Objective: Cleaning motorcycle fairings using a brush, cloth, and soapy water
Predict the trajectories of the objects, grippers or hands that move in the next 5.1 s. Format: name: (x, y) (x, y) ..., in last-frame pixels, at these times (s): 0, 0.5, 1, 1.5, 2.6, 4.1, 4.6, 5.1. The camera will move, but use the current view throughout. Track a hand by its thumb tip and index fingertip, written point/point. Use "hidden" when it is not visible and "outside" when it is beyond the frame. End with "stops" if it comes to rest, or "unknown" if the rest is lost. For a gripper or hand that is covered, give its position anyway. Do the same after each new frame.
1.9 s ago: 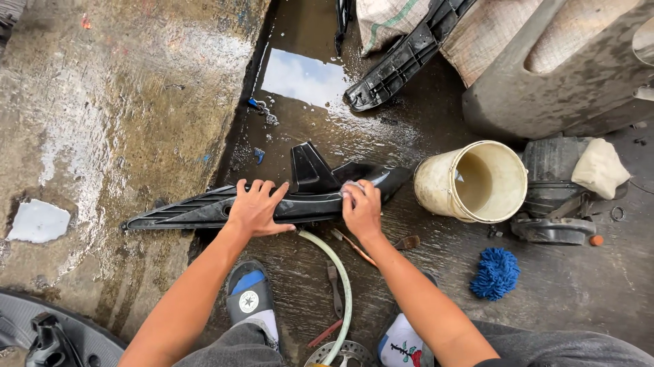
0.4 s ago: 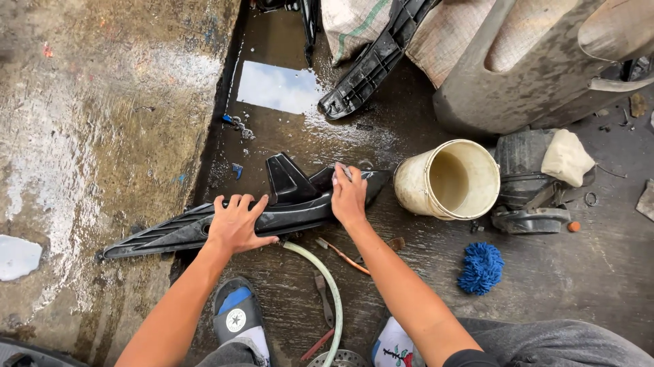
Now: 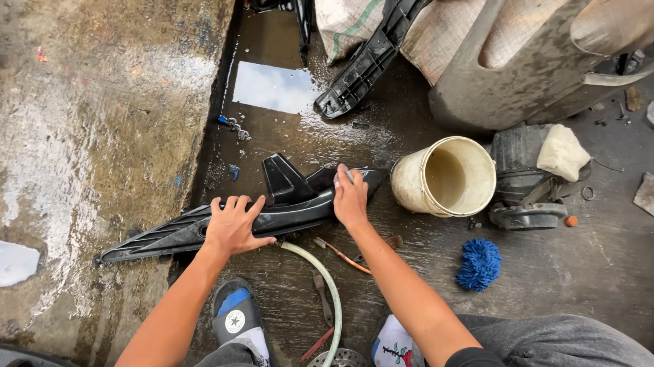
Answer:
small grey-purple cloth: (344, 176) (371, 169) (383, 171) (380, 179) (287, 212) (308, 218) (303, 222) (269, 227)
right hand: (336, 185)/(337, 168) (359, 177)/(363, 164) (376, 173)/(387, 164) (370, 184)/(379, 172) (286, 219)/(282, 208) (309, 226)/(300, 227) (306, 226)/(296, 227) (272, 236)/(266, 236)

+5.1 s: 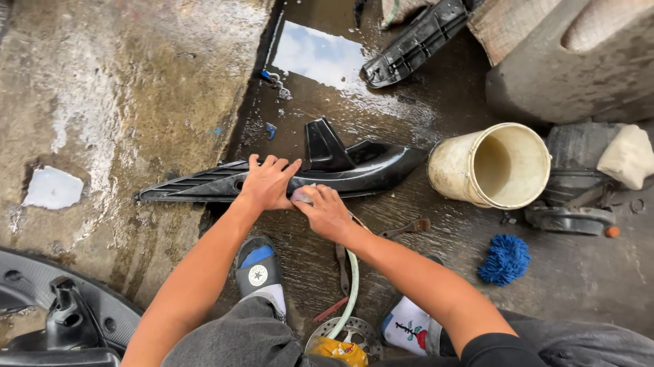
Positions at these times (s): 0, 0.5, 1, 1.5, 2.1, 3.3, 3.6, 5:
long pointed black fairing: (291, 183) (290, 185) (280, 178) (285, 187) (304, 179) stops
small grey-purple cloth: (301, 195) (400, 191) (492, 143) (468, 156) (468, 136) (261, 167) (247, 171) (261, 162)
left hand: (291, 202)/(297, 161) (292, 203)/(298, 161) (288, 212)/(285, 154) (245, 219)/(247, 156) (256, 203)/(252, 155) (259, 207)/(227, 160) (258, 206)/(226, 160) (256, 206)/(223, 166)
right hand: (303, 204)/(297, 203) (403, 200)/(397, 194) (478, 157)/(484, 135) (472, 165)/(469, 150) (470, 147)/(465, 133) (258, 181)/(254, 166) (246, 183)/(241, 171) (264, 174)/(257, 167)

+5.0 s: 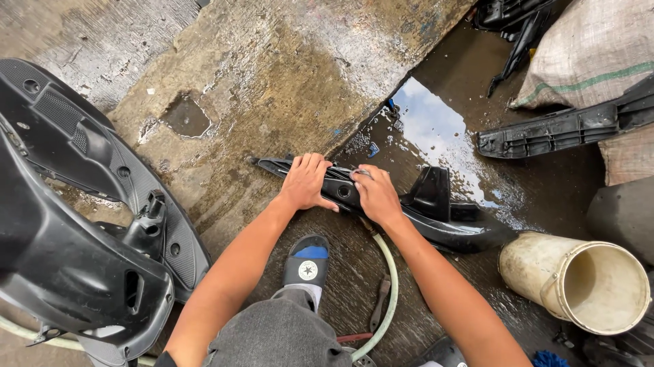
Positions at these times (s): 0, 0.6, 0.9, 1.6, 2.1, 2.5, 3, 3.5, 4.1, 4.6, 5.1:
small grey-purple cloth: (360, 174) (353, 172) (346, 171) (339, 197) (345, 185) (321, 187) (309, 178) (296, 169) (295, 168) (293, 167) (280, 160)
left hand: (337, 210)/(328, 163) (334, 211)/(327, 163) (333, 211)/(328, 162) (328, 208)/(327, 169) (326, 211)/(325, 165) (319, 204)/(323, 166) (350, 210)/(354, 187) (294, 171)/(298, 164) (310, 183)/(314, 174) (294, 169)/(300, 163) (279, 163)/(282, 156)
right hand: (357, 185)/(353, 177) (348, 184)/(345, 180) (340, 184)/(336, 177) (338, 209)/(333, 201) (338, 197)/(337, 184) (324, 207)/(324, 183) (348, 217)/(363, 183) stops

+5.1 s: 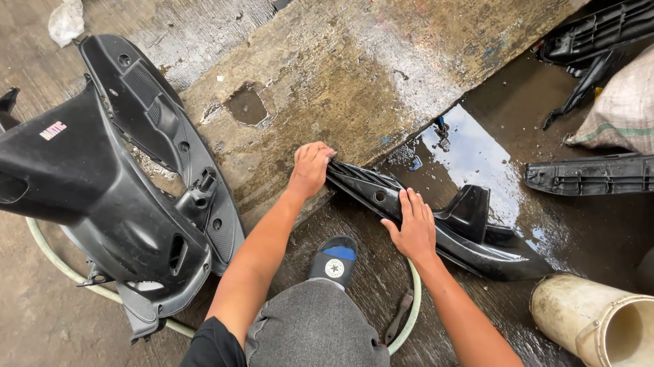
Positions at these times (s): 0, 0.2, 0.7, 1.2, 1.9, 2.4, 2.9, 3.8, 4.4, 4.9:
small grey-purple cloth: (330, 154) (337, 165) (396, 205) hidden hidden hidden (351, 170) (371, 175) (393, 176) (388, 187)
left hand: (328, 156)/(332, 151) (338, 163)/(342, 158) (389, 215)/(397, 210) (361, 199)/(365, 200) (327, 176)/(328, 173) (315, 162)/(317, 160) (355, 170)/(353, 160) (362, 181)/(365, 176) (383, 180)/(387, 175) (379, 185)/(384, 185)

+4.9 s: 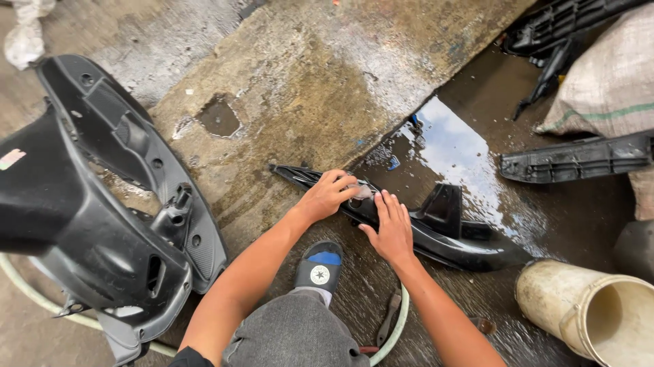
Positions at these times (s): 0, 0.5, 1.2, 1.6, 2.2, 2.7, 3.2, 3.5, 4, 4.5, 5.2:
small grey-purple cloth: (361, 192) (263, 162) (269, 174) (312, 202) (308, 198) (344, 219) (336, 205) (387, 194) (439, 234) (470, 229) (508, 236)
left hand: (352, 190)/(356, 190) (262, 174)/(262, 164) (278, 188)/(278, 185) (314, 207)/(309, 199) (316, 204)/(314, 206) (353, 222)/(344, 224) (342, 214)/(335, 216) (382, 207)/(384, 200) (360, 226)/(375, 189) (359, 227)/(373, 190) (360, 229)/(370, 185)
right hand: (360, 227)/(377, 194) (357, 229)/(373, 196) (358, 228)/(374, 194) (359, 226)/(376, 193) (359, 226)/(375, 194) (365, 223)/(375, 190) (374, 223)/(385, 189) (380, 217)/(387, 193) (442, 252)/(439, 233) (456, 238)/(467, 224) (495, 247)/(496, 240)

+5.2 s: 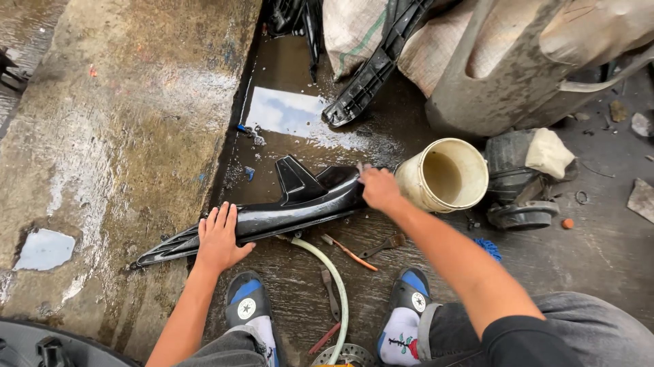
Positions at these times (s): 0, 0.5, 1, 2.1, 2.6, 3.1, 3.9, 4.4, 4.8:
long pointed black fairing: (266, 220) (262, 216) (223, 212) (255, 199) stops
small grey-purple cloth: (364, 170) (451, 160) (443, 187) (451, 175) (295, 195) (280, 193) (291, 205) (292, 221) (301, 190)
left hand: (252, 248)/(234, 208) (246, 229)/(251, 213) (233, 194)/(238, 185) (267, 219)/(265, 198) (265, 214)/(266, 198) (266, 212)/(267, 198) (271, 210)/(270, 199) (277, 219)/(269, 197) (265, 222)/(272, 200)
right hand: (361, 185)/(361, 179) (466, 165)/(451, 154) (446, 198)/(435, 186) (457, 170)/(449, 169) (302, 201)/(291, 189) (286, 210)/(276, 197) (295, 212)/(288, 203) (297, 238)/(294, 226) (306, 197)/(305, 189)

